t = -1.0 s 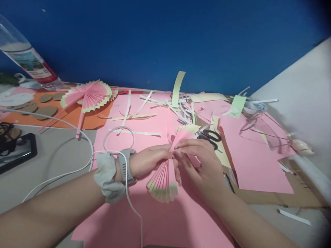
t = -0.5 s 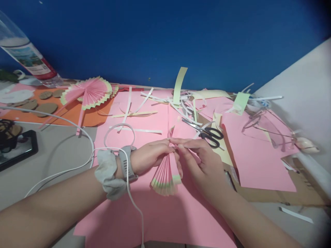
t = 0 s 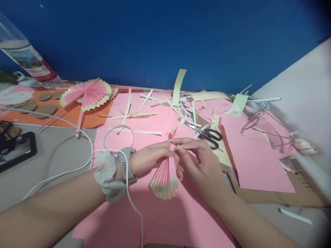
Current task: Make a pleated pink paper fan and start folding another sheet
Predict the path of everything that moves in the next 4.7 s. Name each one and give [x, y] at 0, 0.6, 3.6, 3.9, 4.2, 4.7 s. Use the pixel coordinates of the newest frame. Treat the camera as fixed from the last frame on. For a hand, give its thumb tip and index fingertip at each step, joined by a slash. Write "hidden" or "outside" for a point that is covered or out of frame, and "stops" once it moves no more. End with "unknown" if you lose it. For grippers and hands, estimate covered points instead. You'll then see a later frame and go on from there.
right hand: [180, 147]/[178, 148] [180, 147]/[176, 148] [179, 144]/[182, 149] [183, 144]/[182, 149] [185, 143]/[182, 147] [189, 142]/[191, 143]

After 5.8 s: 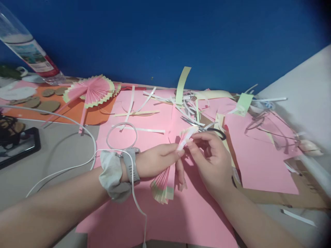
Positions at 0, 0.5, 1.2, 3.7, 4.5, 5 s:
white double-sided tape strip: [187, 138] [185, 141] [183, 144] [188, 146] [186, 148] [186, 148]
left hand: [190, 150]/[189, 165] [190, 152]/[189, 162] [189, 153]/[202, 153] [189, 154]/[192, 161] unknown
right hand: [189, 141]/[191, 139] [188, 140]/[192, 141] [189, 138]/[192, 142] [197, 143]/[201, 140] [192, 141]/[196, 141] [193, 146]/[198, 147]

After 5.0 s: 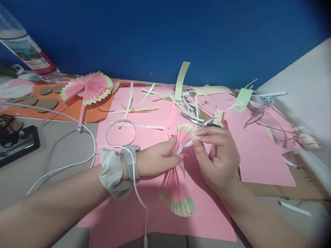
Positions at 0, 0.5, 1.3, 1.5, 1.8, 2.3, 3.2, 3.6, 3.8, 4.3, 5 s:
pleated pink paper with green edges: hidden [175, 166] [175, 171] [176, 172] [177, 173] [176, 173] [174, 174] [171, 167] [168, 165] [163, 170] [161, 170]
right hand: [193, 141]/[198, 141] [191, 139]/[195, 137] [191, 137]/[194, 137] [191, 137]/[193, 137] [191, 137]/[192, 138] [189, 137]/[191, 137] [190, 132]/[194, 135] [198, 129]/[195, 128] [203, 131]/[192, 126] [197, 133]/[188, 131] [189, 139]/[191, 135]

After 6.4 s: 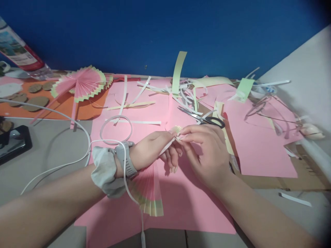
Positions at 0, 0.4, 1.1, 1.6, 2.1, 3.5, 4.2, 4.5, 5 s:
pleated pink paper with green edges: [155, 165] [155, 165] [155, 163] [156, 161] [156, 162] [160, 166] [160, 171] stops
white double-sided tape strip: [169, 145] [167, 147] [167, 144] [165, 143] [165, 144] [178, 141] [178, 145] stops
left hand: [180, 124]/[181, 156] [180, 125]/[180, 154] [182, 123]/[181, 147] [178, 123]/[184, 141] [177, 123]/[182, 142] [183, 153]/[171, 163] [189, 155]/[168, 167] [192, 156]/[172, 168] [190, 156]/[177, 170]
right hand: [185, 140]/[183, 141] [185, 138]/[185, 139] [185, 137]/[186, 138] [186, 138]/[186, 140] [188, 138]/[187, 142] [189, 134]/[189, 136] [187, 136]/[189, 138] stops

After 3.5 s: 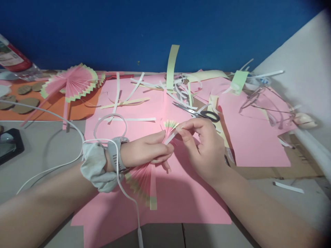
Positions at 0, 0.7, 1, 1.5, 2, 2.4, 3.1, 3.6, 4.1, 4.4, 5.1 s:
white double-sided tape strip: [171, 136] [171, 141] [171, 142] [172, 141] [174, 138] [172, 138] [172, 141] [176, 132] [176, 132] hidden hidden
left hand: [177, 148]/[164, 159] [183, 150]/[161, 163] [185, 151]/[165, 163] [183, 151]/[170, 165] [182, 141]/[160, 164] [182, 140]/[161, 165] [187, 144]/[166, 164] [182, 140]/[172, 167] [180, 140]/[184, 158] [181, 139]/[171, 163] [180, 139]/[171, 163]
right hand: [181, 129]/[181, 131] [180, 131]/[182, 133] [180, 131]/[182, 132] [179, 130]/[181, 132] [179, 129]/[181, 132] [177, 128]/[179, 131] [173, 130]/[175, 132] [191, 125]/[168, 120] [165, 148]/[162, 146] [169, 138]/[168, 134] [168, 130]/[173, 138]

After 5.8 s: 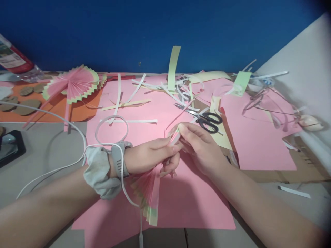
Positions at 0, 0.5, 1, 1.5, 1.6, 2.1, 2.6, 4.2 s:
pleated pink paper with green edges: [159, 166] [178, 155] [176, 142] [168, 139] [168, 139] [167, 140] [166, 140] [167, 143]
white double-sided tape strip: [175, 139] [189, 136] [186, 121] [166, 113] [165, 112] [164, 115] [164, 116] [163, 117]
left hand: [183, 143]/[171, 171] [188, 152]/[198, 153] [182, 140]/[190, 150] [174, 132]/[173, 144] [174, 135]/[172, 145] [171, 137]/[164, 145] [172, 135]/[165, 146] [176, 137]/[176, 149]
right hand: [177, 127]/[176, 140] [199, 113]/[198, 129] [193, 123]/[201, 107] [180, 135]/[168, 128] [180, 135]/[167, 128] [180, 135]/[167, 131] [179, 135]/[167, 130] [174, 135]/[166, 130]

